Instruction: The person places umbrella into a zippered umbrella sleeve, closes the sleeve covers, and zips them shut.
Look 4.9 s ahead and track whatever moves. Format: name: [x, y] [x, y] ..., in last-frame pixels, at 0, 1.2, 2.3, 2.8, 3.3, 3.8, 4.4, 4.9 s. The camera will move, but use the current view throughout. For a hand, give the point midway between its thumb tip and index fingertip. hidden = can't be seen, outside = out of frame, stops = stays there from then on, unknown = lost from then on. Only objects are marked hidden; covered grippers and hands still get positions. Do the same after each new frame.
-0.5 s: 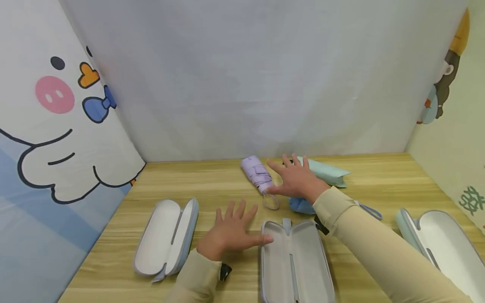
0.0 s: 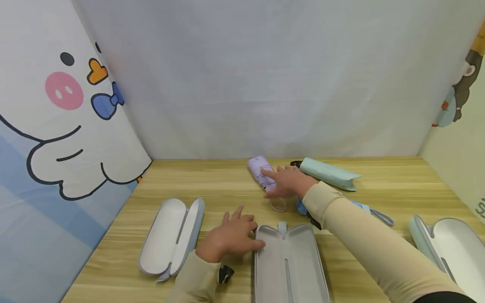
purple folded umbrella: [263, 173] [273, 184] [292, 224] [299, 239] [301, 250] [305, 252] [300, 255] [301, 257]
purple zippered umbrella case: [290, 267] [274, 266] [294, 263] [296, 265] [293, 267] [292, 254] stops
left hand: [257, 232] [250, 221] [259, 214] [262, 219] [260, 220] [253, 216] [259, 215] [261, 213]
right hand: [259, 181] [262, 178] [291, 222] [296, 243] [299, 254] [300, 252] [293, 265] [317, 295]

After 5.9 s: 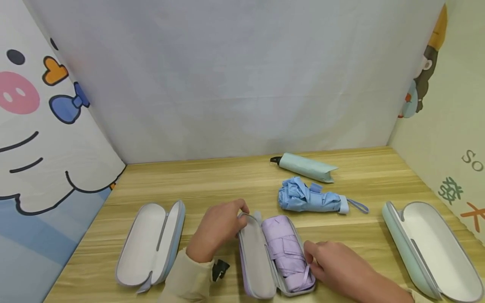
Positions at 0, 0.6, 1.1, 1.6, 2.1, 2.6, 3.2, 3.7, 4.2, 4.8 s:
purple zippered umbrella case: [276, 256] [281, 254] [279, 252] [278, 252] [276, 252] [276, 251] [276, 252] [276, 257] [286, 245] [280, 218]
left hand: [243, 211] [260, 208] [275, 228] [267, 223] [269, 227] [269, 227] [269, 229] [269, 234] [265, 206] [271, 205]
right hand: [304, 257] [298, 265] [294, 264] [291, 274] [288, 264] [287, 271] [286, 267] [286, 247] [289, 231] [286, 213]

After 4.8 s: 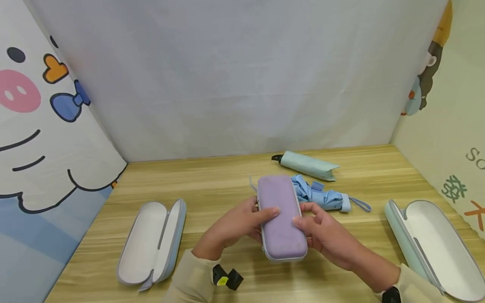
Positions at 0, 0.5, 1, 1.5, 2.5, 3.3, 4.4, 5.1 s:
purple zippered umbrella case: [281, 217] [272, 195] [272, 195] [269, 191] [274, 212] [277, 234] [276, 256] [289, 263]
left hand: [273, 204] [264, 187] [262, 185] [258, 181] [266, 195] [273, 215] [274, 226] [279, 236]
right hand: [288, 212] [269, 237] [268, 232] [273, 231] [298, 218] [307, 205] [295, 213] [297, 212]

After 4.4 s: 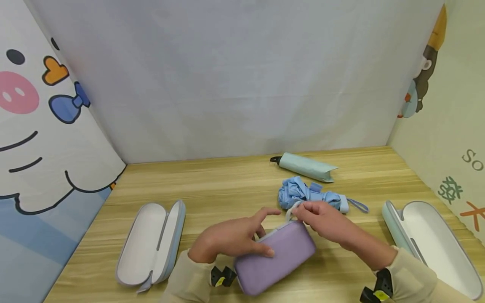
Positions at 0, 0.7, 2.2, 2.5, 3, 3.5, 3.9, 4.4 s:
purple zippered umbrella case: [275, 257] [288, 264] [292, 269] stops
blue folded umbrella: [311, 196] [311, 196] [311, 196] [310, 198] [312, 199] [301, 183] [282, 174] [285, 151]
light blue zippered umbrella case: [152, 244] [152, 244] [152, 244] [155, 244] [186, 222] [219, 200] [252, 193] [271, 190]
left hand: [273, 227] [278, 237] [138, 221] [145, 224] [170, 207] [200, 185] [235, 180] [258, 181]
right hand: [293, 214] [295, 213] [295, 186] [296, 192] [298, 192] [289, 171] [272, 163] [278, 146]

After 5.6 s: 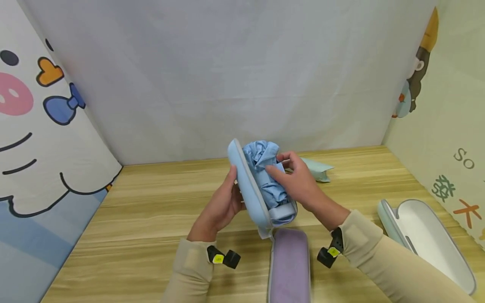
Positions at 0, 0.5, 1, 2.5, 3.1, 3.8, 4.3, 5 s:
light blue zippered umbrella case: [259, 185] [258, 186] [258, 191] [256, 193] [256, 198] [242, 190] [242, 187] [251, 179]
left hand: [239, 163] [238, 166] [242, 167] [246, 169] [246, 170] [240, 169] [237, 167] [252, 169]
right hand: [267, 164] [261, 163] [261, 163] [260, 168] [257, 173] [247, 172] [244, 186] [256, 158]

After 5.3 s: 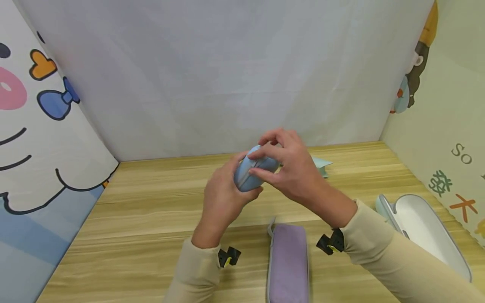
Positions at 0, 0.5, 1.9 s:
left hand: [253, 169] [254, 175] [251, 179]
right hand: [247, 165] [255, 173] [279, 167]

